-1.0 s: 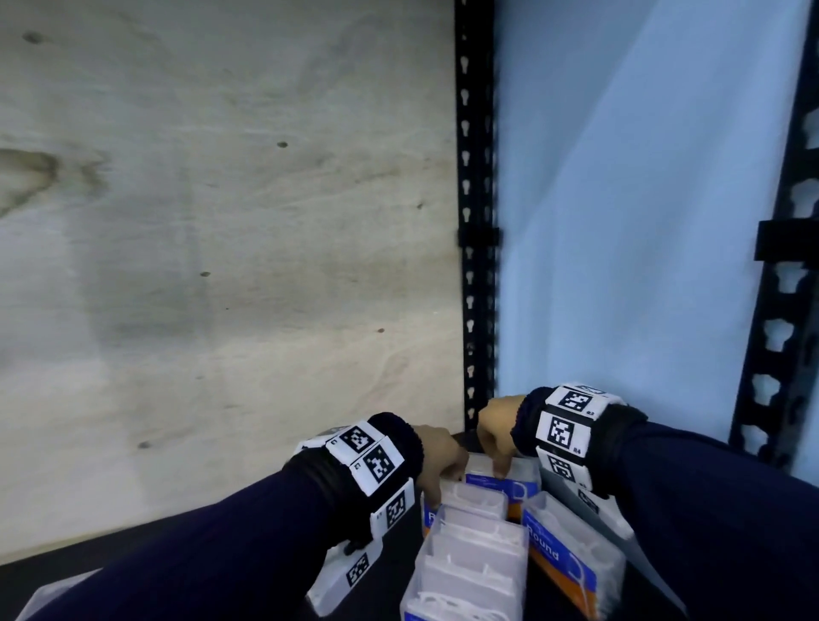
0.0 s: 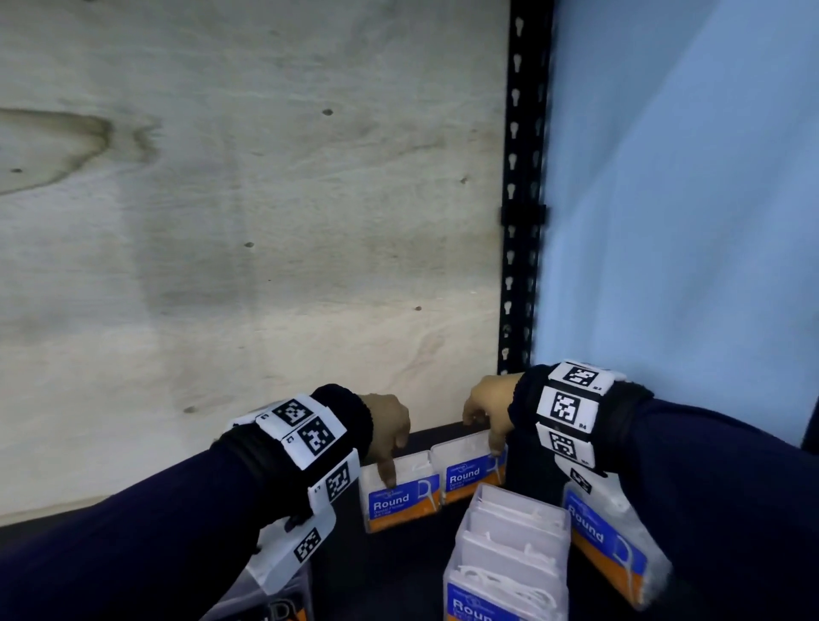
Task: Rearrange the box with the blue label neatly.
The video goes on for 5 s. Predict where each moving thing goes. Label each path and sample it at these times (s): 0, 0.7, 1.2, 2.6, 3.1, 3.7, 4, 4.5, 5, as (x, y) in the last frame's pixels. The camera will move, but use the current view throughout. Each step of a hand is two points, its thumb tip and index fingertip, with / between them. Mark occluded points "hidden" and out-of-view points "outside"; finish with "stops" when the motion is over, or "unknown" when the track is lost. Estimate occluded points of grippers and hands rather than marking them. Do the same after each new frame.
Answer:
blue-label Round floss box: (401, 493) (455, 537) stops
blue-label Round floss box: (614, 544) (610, 540) (528, 477) (492, 491) (496, 498) (498, 501) (496, 505) (496, 503) (491, 499)
blue-label Round floss box: (518, 510) (496, 511) (456, 526) (428, 531) (426, 532) (430, 547) (428, 554) (430, 555) (435, 549)
left hand: (401, 476)/(402, 440) (488, 497)/(471, 487) (465, 515)/(436, 497) (402, 511)/(404, 492) (409, 531)/(394, 472) (406, 512)/(403, 469) (402, 515)/(398, 470) (403, 511)/(397, 472) (417, 522)/(399, 464)
right hand: (491, 449)/(465, 418) (606, 534)/(603, 506) (538, 473)/(504, 436) (496, 492)/(454, 437) (496, 504)/(455, 441) (503, 481)/(484, 454) (498, 482)/(477, 452) (503, 490)/(478, 452) (507, 500)/(464, 439)

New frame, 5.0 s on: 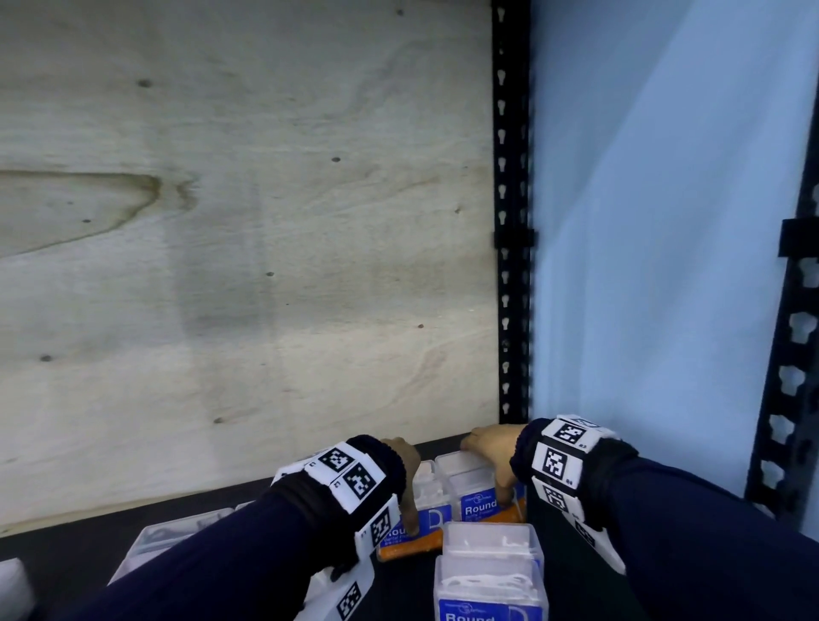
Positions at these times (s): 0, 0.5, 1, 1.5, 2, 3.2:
blue-label Round floss box: (417, 520) (422, 520) (444, 569) stops
blue-label Round floss box: (491, 540) (491, 540) (489, 540) (542, 552) (512, 519) (497, 521)
blue-label Round floss box: (491, 595) (491, 595) (491, 595) (494, 604) (440, 562) (438, 538)
left hand: (419, 521)/(404, 470) (420, 523)/(399, 476) (438, 499)/(444, 471) (501, 604)/(483, 551) (421, 549)/(417, 523) (422, 576)/(410, 460)
right hand: (503, 501)/(465, 447) (502, 502)/(466, 452) (491, 535)/(476, 507) (554, 553)/(526, 521) (527, 511)/(490, 469) (501, 504)/(465, 443)

